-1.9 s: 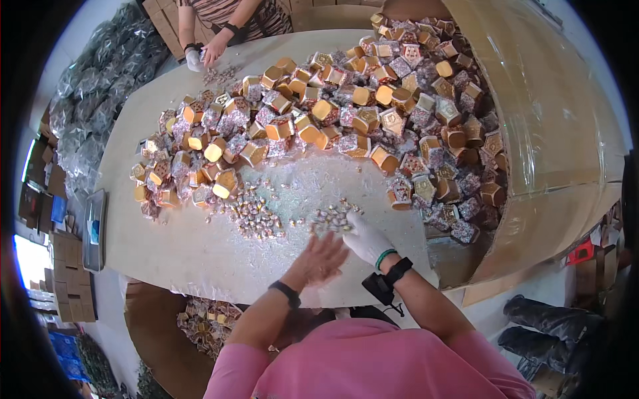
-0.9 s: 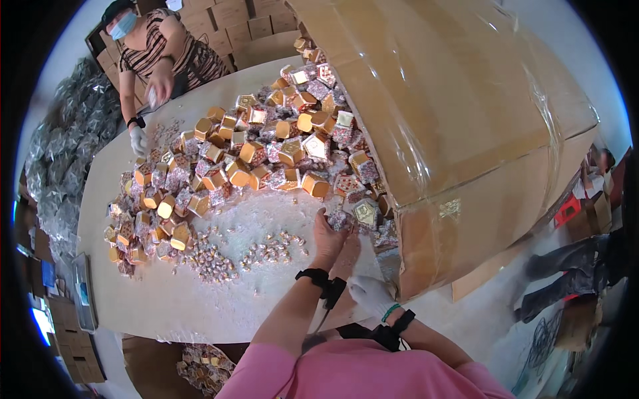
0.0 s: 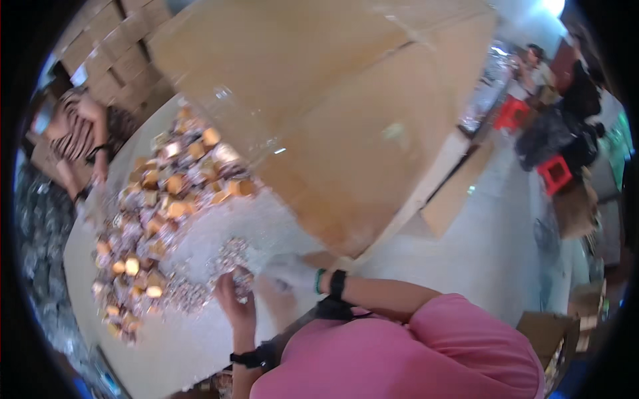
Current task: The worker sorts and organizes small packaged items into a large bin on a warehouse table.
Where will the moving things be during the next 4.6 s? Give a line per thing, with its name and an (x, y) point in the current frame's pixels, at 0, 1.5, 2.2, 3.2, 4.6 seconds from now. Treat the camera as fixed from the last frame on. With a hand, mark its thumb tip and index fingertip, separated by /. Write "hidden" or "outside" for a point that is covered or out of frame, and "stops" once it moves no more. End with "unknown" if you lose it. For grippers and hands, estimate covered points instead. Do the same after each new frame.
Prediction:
red and gold gingerbread house ornament: (241, 282) (236, 296) (231, 342) (232, 337) (239, 365)
gold gingerbread house ornament: (292, 189) (292, 189) (288, 192) (222, 304) (231, 338)
left hand: (247, 294)/(230, 275) (228, 295)/(233, 282) (223, 340)/(229, 334) (216, 311)/(223, 301) (227, 337)/(242, 333)
right hand: (266, 268)/(269, 276) (240, 276)/(247, 286) (283, 199)/(296, 181) (228, 293)/(250, 299) (239, 342)/(245, 331)

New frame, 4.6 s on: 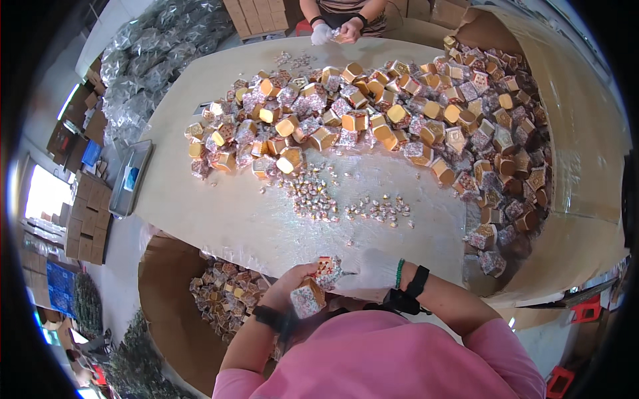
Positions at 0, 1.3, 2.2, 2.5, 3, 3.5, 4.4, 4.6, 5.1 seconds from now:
left hand: (317, 266)/(331, 273) (267, 260)/(258, 255) (189, 177)/(189, 181) (187, 153)/(189, 162) (210, 138)/(208, 137) (261, 145)/(248, 142) (200, 109)/(202, 112) (221, 104)/(221, 103) (246, 103)/(241, 100)
right hand: (340, 285)/(348, 278) (408, 211)/(407, 210) (374, 210)/(373, 212) (342, 203)/(345, 204) (262, 160)/(257, 143) (302, 178)/(301, 163) (318, 186)/(315, 162) (319, 190)/(317, 166) (314, 183)/(313, 161)

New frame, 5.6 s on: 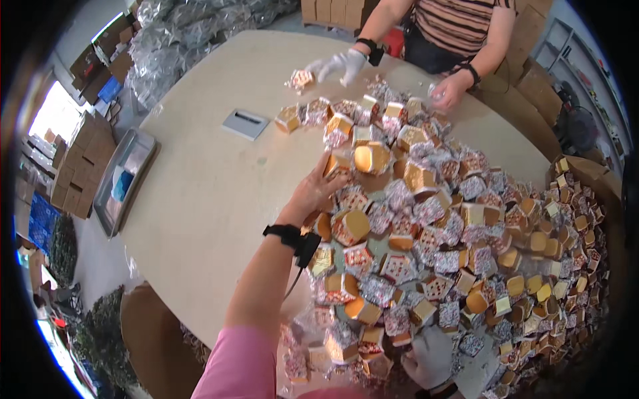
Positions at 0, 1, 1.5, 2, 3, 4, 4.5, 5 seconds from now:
speckled-roof gingerbread house ornament: hidden (284, 371) (318, 352) (318, 360) outside outside outside outside
left hand: (345, 183)/(329, 152) (256, 358)/(245, 331) (332, 362)/(312, 338) (331, 372)/(312, 351) outside/(382, 397) (372, 398)/(375, 395) outside/(376, 383) outside
right hand: (408, 359)/(416, 337) (429, 356)/(438, 344) (438, 377)/(451, 368) (440, 396)/(444, 393) outside outside outside outside

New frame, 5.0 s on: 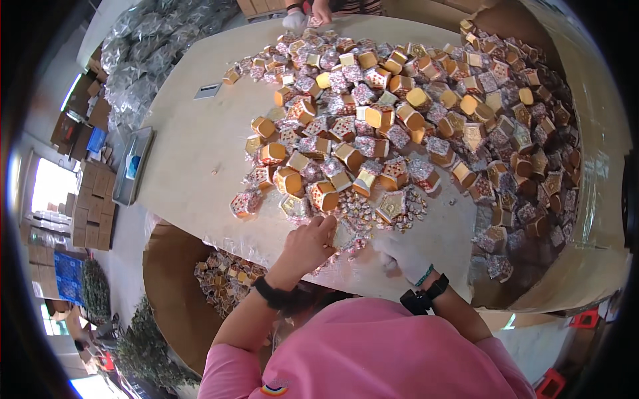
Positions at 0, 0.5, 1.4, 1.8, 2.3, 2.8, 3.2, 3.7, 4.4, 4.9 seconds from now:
speckled-roof gingerbread house ornament: (327, 253) (353, 247) hidden hidden hidden hidden hidden hidden hidden hidden
gold gingerbread house ornament: (294, 207) (294, 207) (294, 207) (294, 207) (294, 207) (294, 207) (294, 207) (302, 213) (333, 242) (344, 246)
left hand: (330, 248)/(331, 225) (341, 259)/(343, 231) (243, 282)/(228, 270) (330, 247)/(310, 236) (301, 233)/(300, 226) (298, 239)/(297, 234) (291, 232)/(289, 220) (297, 224)/(302, 195) (329, 256)/(325, 225) (337, 260)/(348, 237)
right hand: (383, 240)/(381, 254) (380, 226)/(382, 252) (424, 201)/(422, 207) (420, 215)/(424, 207) (416, 222)/(420, 215) (415, 228)/(417, 226) (403, 232)/(405, 229) (397, 253)/(399, 253) (363, 239)/(362, 248) (367, 237)/(368, 259)

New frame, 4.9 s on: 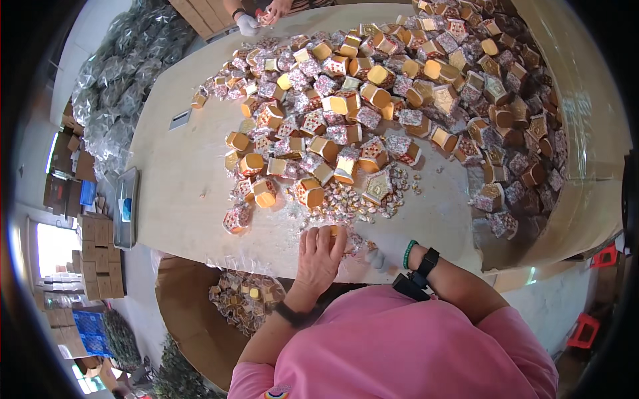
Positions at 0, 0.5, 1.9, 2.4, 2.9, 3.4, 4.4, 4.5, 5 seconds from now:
gold gingerbread house ornament: (336, 237) (339, 239) hidden hidden (359, 249) hidden hidden hidden hidden
gold gingerbread house ornament: (376, 187) (376, 187) (381, 189) (378, 208) (360, 200) (215, 283) hidden hidden hidden
red and white gingerbread house ornament: (238, 218) (238, 218) (238, 218) (238, 218) (238, 218) (238, 218) (266, 195) (285, 186) (253, 206)
red and gold gingerbread house ornament: (264, 193) (264, 193) (264, 193) (264, 193) (264, 193) (264, 193) hidden hidden (275, 201)
left hand: (335, 253)/(339, 228) (321, 219)/(329, 224) (379, 205)/(366, 186) (361, 221)/(364, 190) (360, 221)/(339, 205) (219, 284)/(204, 286) (280, 212)/(261, 200) (296, 201)/(274, 188) (253, 220)/(267, 200)
right hand: (359, 223)/(366, 245) (351, 230)/(361, 250) (424, 216)/(419, 217) (398, 190)/(404, 214) (406, 174)/(410, 200) (400, 187)/(401, 184) (392, 209)/(392, 208) (390, 213)/(390, 212) (389, 209)/(388, 220)

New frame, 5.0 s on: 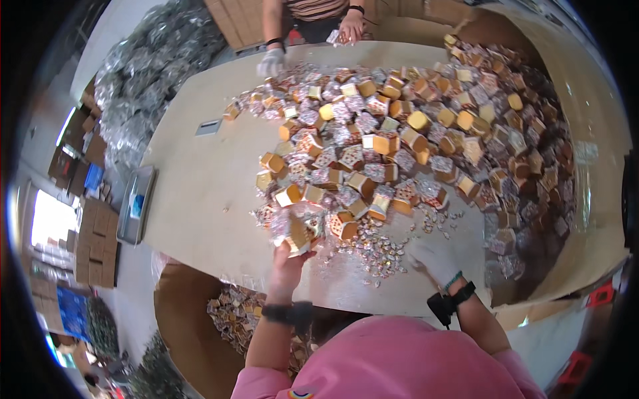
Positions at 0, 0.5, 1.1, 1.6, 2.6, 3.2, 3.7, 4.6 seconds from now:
red and white gingerbread house ornament: (290, 231) (316, 242) (328, 225) (352, 238) (342, 272) hidden hidden hidden
red and gold gingerbread house ornament: (312, 229) (350, 265) (346, 270) (334, 285) hidden hidden hidden hidden
left hand: (289, 245)/(301, 226) (297, 250)/(331, 233) (332, 233)/(339, 235) (352, 257)/(341, 248) (343, 286)/(327, 272) (263, 275)/(246, 255) (276, 232)/(273, 198) (296, 213)/(293, 188)
right hand: (415, 247)/(413, 258) (370, 252)/(373, 262) (359, 288)/(374, 277) (378, 275)/(380, 272) (368, 253)/(373, 272) (404, 237)/(408, 228) (419, 252)/(422, 252) (409, 258)/(410, 259)

